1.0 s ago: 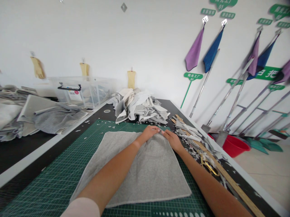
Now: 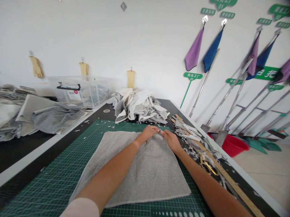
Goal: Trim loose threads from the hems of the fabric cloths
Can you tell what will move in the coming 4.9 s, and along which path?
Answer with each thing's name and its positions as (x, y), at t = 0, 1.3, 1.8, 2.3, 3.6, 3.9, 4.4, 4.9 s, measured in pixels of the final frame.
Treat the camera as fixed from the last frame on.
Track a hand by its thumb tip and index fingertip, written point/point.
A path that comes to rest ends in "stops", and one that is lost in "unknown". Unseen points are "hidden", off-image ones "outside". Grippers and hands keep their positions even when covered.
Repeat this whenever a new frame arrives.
light grey hemmed cloth: (141, 168) (142, 168) (141, 169) (141, 168) (142, 167) (142, 163) (131, 142) (139, 120)
blue thread snips: (162, 131) (162, 130) (161, 131) (161, 130) (163, 129) (164, 131) (165, 133) (198, 104)
left hand: (159, 130)/(160, 132) (160, 130)/(160, 132) (159, 131)/(160, 132) (159, 130)/(159, 132) (159, 128)/(159, 128) (157, 122)/(157, 122) (142, 94)/(143, 94) (114, 58)/(117, 61)
right hand: (163, 132)/(165, 138) (163, 131)/(165, 138) (162, 132)/(165, 138) (162, 132)/(165, 138) (163, 130)/(163, 133) (162, 133)/(161, 137) (162, 137)/(166, 140) (190, 105)/(196, 114)

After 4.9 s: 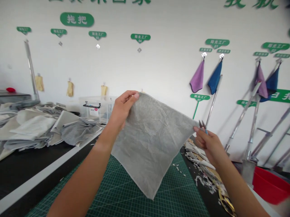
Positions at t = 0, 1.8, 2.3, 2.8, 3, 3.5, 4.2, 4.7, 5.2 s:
light grey hemmed cloth: (152, 139) (158, 177) (151, 200) (154, 202) stops
blue thread snips: (203, 128) (199, 121) (175, 151) (174, 151) (173, 150) (171, 151) (169, 152) stops
left hand: (138, 95)/(139, 95) (131, 114)/(132, 113) (152, 142)/(152, 138) (167, 151)/(167, 151) (166, 151)/(167, 151) (166, 151)/(166, 151) stops
right hand: (196, 129)/(203, 137) (191, 123)/(200, 132) (169, 151)/(172, 154) unknown

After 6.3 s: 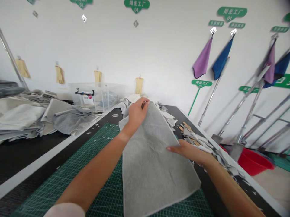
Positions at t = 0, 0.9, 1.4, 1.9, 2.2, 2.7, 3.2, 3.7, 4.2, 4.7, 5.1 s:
light grey hemmed cloth: (152, 160) (148, 117) (154, 113) (153, 107) (142, 138) (131, 154) (162, 165) (72, 75) (67, 111) (61, 113) (64, 114)
left hand: (149, 103)/(149, 102) (101, 73)/(102, 74) (99, 67)/(98, 68) (87, 56)/(87, 56) (113, 76)/(114, 78) (170, 134)/(173, 133) (168, 141)/(168, 139) (82, 96)/(81, 89) (84, 121)/(84, 119) (82, 120)/(84, 119) (101, 116)/(101, 114)
right hand: (170, 148)/(168, 151) (206, 108)/(199, 111) (217, 90)/(211, 92) (222, 79)/(220, 80) (191, 99)/(188, 103) (167, 119)/(163, 125) (168, 117)/(165, 114) (166, 124)/(165, 125) (147, 122)/(147, 124) (125, 119)/(128, 114) (129, 116)/(129, 116)

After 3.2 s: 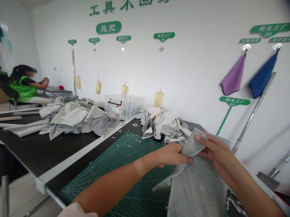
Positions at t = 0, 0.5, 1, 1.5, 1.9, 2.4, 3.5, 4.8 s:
light grey hemmed cloth: (195, 184) (115, 91) (102, 118) (97, 119) stops
darker grey hemmed cloth: hidden (148, 125) (148, 125) (146, 123) (144, 124) (146, 125) (136, 114) (152, 127)
left hand: (195, 162)/(194, 160) (118, 107)/(118, 101) (112, 126)/(112, 124) (110, 125)/(111, 125) (125, 124)/(124, 122) (144, 128)/(139, 121) (133, 113)/(132, 112) (141, 123)/(142, 123)
right hand: (196, 136)/(192, 133) (191, 143)/(189, 144) (169, 137)/(168, 139) (146, 130)/(148, 126) (149, 128)/(148, 128) (156, 120)/(154, 122) (144, 136)/(145, 136) (157, 122)/(158, 122)

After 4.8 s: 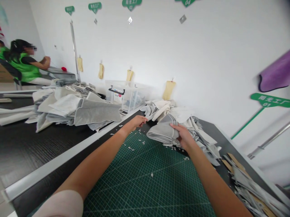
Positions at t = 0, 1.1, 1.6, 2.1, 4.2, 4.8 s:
darker grey hemmed cloth: (163, 131) outside outside hidden hidden hidden
left hand: (147, 122)/(148, 122) (203, 203)/(201, 206) (192, 155)/(191, 156) outside unknown
right hand: (170, 125)/(170, 124) outside outside (224, 212)/(211, 198) unknown

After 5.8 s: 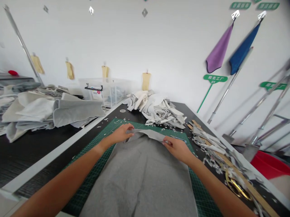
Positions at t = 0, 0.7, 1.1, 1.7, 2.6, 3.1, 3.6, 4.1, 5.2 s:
darker grey hemmed cloth: (143, 175) (143, 176) (142, 174) (143, 174) (139, 170) (134, 174) (134, 177) (134, 181) (134, 180)
blue thread snips: hidden (176, 139) (179, 139) (183, 139) (146, 121) (144, 129) (144, 130) (142, 133) (142, 132)
left hand: (134, 134)/(134, 129) (134, 133)/(134, 134) (133, 128)/(133, 130) (134, 128)/(134, 132) (140, 128)/(141, 129) (138, 127)/(139, 130) (138, 128)/(140, 131) (138, 129)/(140, 132) (139, 131)/(140, 133)
right hand: (165, 142)/(164, 143) (175, 140)/(174, 141) (182, 139)/(182, 138) (183, 139)/(184, 141) (148, 120)/(146, 124) (146, 127)/(144, 132) (146, 128)/(144, 133) (143, 130)/(143, 134) (142, 131)/(144, 136)

